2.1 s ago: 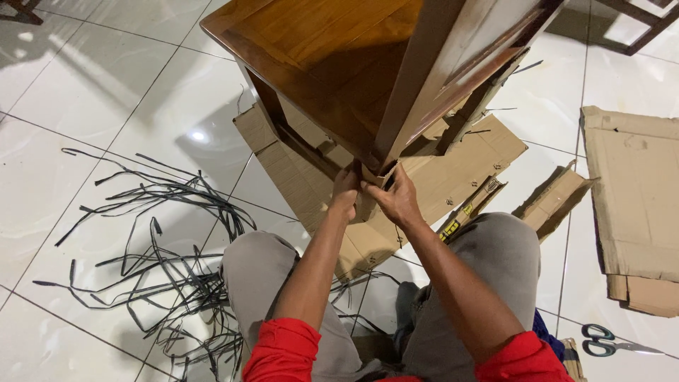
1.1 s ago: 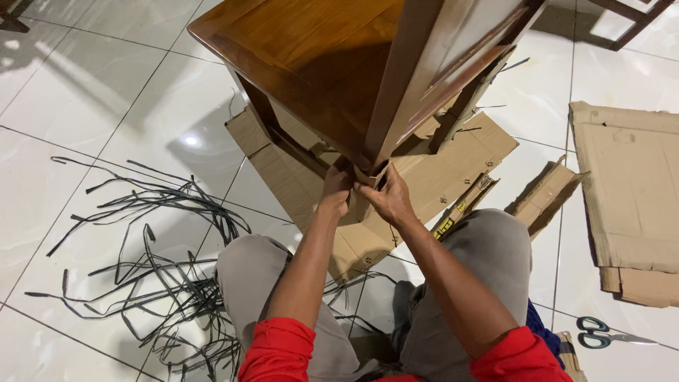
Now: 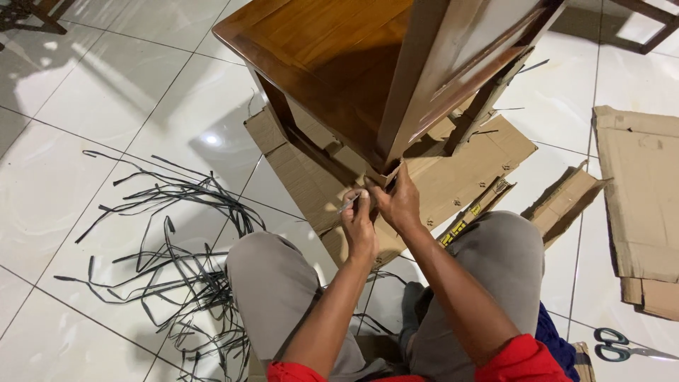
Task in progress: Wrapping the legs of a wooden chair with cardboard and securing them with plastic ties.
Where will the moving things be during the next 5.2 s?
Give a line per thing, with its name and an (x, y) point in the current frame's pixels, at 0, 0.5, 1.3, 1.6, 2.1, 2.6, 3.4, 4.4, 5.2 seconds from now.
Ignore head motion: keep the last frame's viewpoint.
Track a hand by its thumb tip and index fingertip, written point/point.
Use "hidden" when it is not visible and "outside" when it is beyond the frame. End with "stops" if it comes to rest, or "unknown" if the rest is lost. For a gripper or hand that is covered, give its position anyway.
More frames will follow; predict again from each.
black plastic tie: (355, 202) (363, 201) (367, 197) (371, 198) (370, 203) (380, 208) (373, 207) (377, 203) (374, 199)
left hand: (362, 189)/(363, 195) (369, 199)/(374, 198) (376, 195)/(380, 198) (379, 196)/(381, 196) (382, 200)/(383, 201) (381, 207)/(382, 204) (378, 207)/(377, 203) (376, 209)/(377, 202) (368, 204)/(371, 202)
right hand: (365, 184)/(385, 169) (374, 188)/(385, 172) (390, 188)/(393, 184) (386, 207)/(383, 202) (381, 221)/(378, 216) (400, 211)/(397, 203) (378, 195)/(380, 197) (388, 193)/(387, 198) (385, 204)/(377, 198)

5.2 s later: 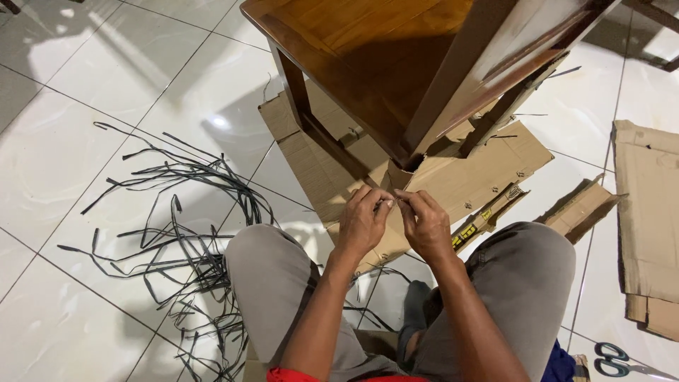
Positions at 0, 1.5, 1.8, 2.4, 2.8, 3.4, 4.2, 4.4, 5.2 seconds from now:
black plastic tie: (393, 197) (402, 197) (406, 196) (398, 199) (394, 194) (394, 183) stops
left hand: (386, 201)/(389, 199) (398, 195)/(403, 194) (402, 198)/(404, 194) (393, 204)/(396, 199) (381, 195)/(381, 191) (373, 182)/(375, 181) stops
right hand: (403, 203)/(396, 197) (405, 203)/(404, 204) (403, 203)/(400, 207) (403, 205)/(401, 207) (406, 201)/(409, 199) (420, 190)/(417, 193) (408, 190)/(412, 166) (406, 184)/(413, 164) (408, 191)/(415, 178)

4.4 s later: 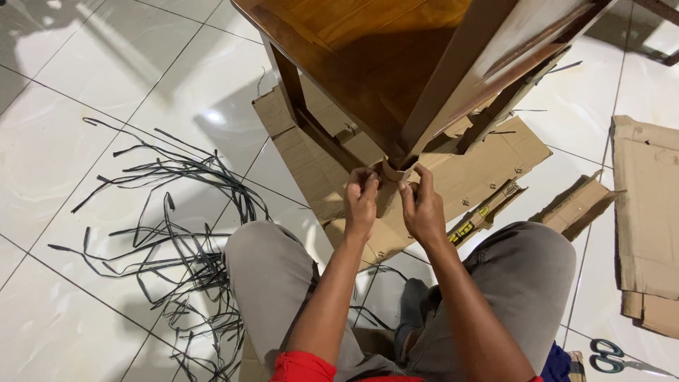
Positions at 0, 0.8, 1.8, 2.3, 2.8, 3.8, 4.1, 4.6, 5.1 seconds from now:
left hand: (376, 177)/(376, 178) (371, 178)/(374, 179) (374, 185)/(379, 190) (373, 188)/(377, 193) (380, 189)/(384, 194) (389, 189)/(394, 191) stops
right hand: (406, 185)/(413, 165) (408, 191)/(415, 178) (411, 189)/(408, 186) (403, 192)/(399, 186) (393, 197)/(388, 190) (397, 191)/(399, 193) (398, 190)/(403, 194) (401, 194)/(400, 195) (400, 195)/(400, 198)

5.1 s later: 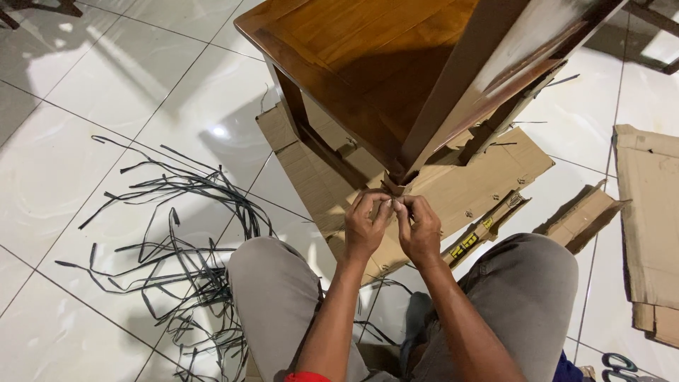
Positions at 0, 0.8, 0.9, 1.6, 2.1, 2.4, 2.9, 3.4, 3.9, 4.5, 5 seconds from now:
black plastic tie: hidden hidden hidden hidden hidden hidden hidden (301, 259) (272, 223) (281, 243) (295, 239)
left hand: (387, 201)/(389, 199) (387, 197)/(389, 197) (385, 195)/(387, 196) (379, 191)/(380, 186) (350, 199)/(352, 190) (321, 211)/(321, 207) (269, 241)/(272, 230) (254, 262)/(256, 251) (272, 247)/(266, 240) (269, 232)/(279, 233) (283, 225)/(284, 226)
right hand: (397, 202)/(397, 205) (400, 203)/(400, 206) (409, 205)/(406, 205) (405, 212)/(403, 216) (375, 240)/(374, 241) (355, 247)/(354, 245) (325, 268)/(320, 265) (323, 271)/(312, 259) (288, 232)/(280, 226) (284, 248)/(286, 249) (322, 251)/(321, 241)

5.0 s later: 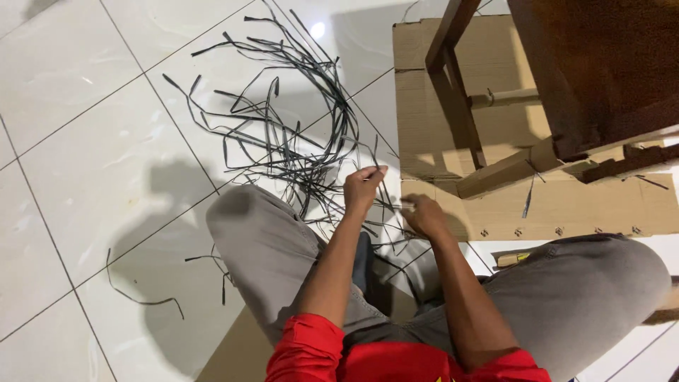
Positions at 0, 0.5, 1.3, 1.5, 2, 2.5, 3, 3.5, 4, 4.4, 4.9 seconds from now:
black plastic tie: (384, 189) (439, 187) (517, 229) (506, 224) (474, 183) (468, 206) (482, 218) (479, 222) (474, 225) (482, 220) (471, 224)
left hand: (385, 170)/(383, 171) (444, 189)/(439, 191) (506, 167)/(511, 157) (485, 183)/(502, 169) (471, 179)/(468, 175) (464, 198)/(458, 200) (489, 210)/(482, 210) (487, 211)/(481, 212) (485, 221)/(478, 221) (482, 222)/(479, 220) (470, 220)/(465, 215)
right hand: (401, 213)/(402, 202) (451, 193)/(446, 196) (547, 194)/(546, 199) (511, 195)/(509, 197) (514, 199)/(508, 201) (495, 210)/(489, 218) (489, 223)/(483, 227) (481, 229)/(479, 232) (472, 233)/(469, 236) (496, 231)/(489, 232) (483, 216)/(484, 220)

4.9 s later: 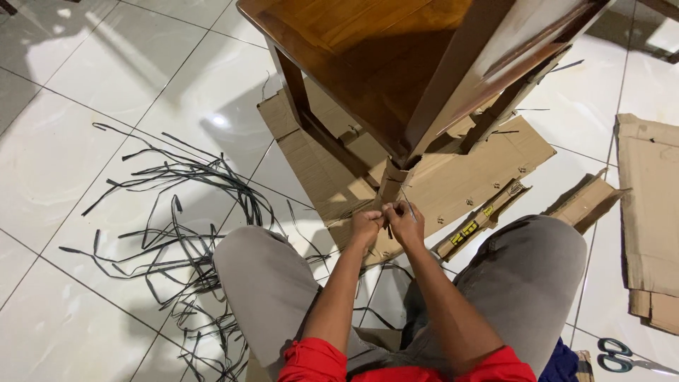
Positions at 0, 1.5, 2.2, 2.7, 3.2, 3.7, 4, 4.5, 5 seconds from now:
black plastic tie: (386, 221) (383, 212) (387, 213) (388, 210) (386, 210) (389, 203) stops
left hand: (386, 217)/(382, 215) (378, 205)/(378, 207) (386, 208)/(385, 209) (385, 216)/(386, 208) (379, 211)/(381, 211) (374, 199)/(373, 206) (369, 197)/(364, 195) (367, 193)/(366, 194) (378, 217)/(382, 216)
right hand: (385, 211)/(390, 213) (387, 211)/(389, 214) (392, 212)/(392, 209) (392, 215)/(390, 213) (390, 215)/(391, 209) (404, 209)/(409, 210) (407, 210)/(411, 213) (403, 219)/(405, 220) (408, 210)/(413, 211)

